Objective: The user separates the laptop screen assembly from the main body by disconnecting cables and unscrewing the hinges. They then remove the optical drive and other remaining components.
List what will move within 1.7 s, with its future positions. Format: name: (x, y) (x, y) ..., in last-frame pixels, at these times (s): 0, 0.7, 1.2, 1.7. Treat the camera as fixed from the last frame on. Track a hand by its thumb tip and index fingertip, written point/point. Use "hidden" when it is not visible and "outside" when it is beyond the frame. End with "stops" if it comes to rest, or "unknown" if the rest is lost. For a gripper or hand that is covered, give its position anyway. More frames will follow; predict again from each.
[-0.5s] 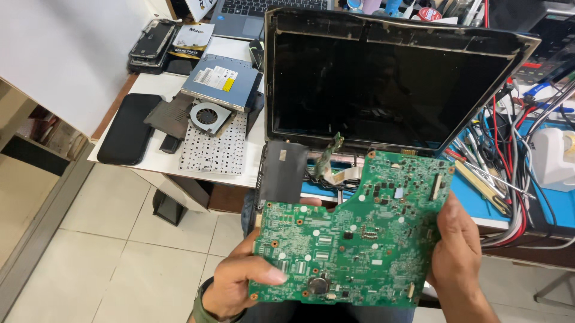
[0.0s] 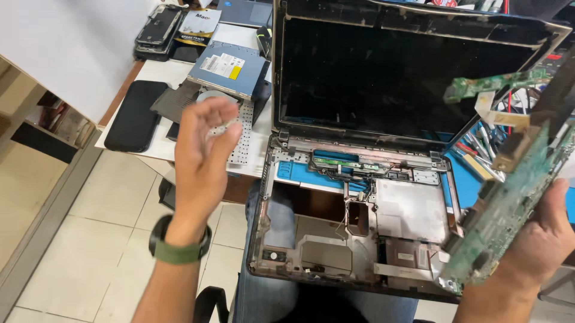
green laptop motherboard: (510, 199) (561, 207) outside (546, 291)
left hand: (238, 131)/(228, 107) (324, 17)/outside (314, 10)/(322, 1) outside/(280, 24)
right hand: (564, 190)/(515, 164) outside outside outside

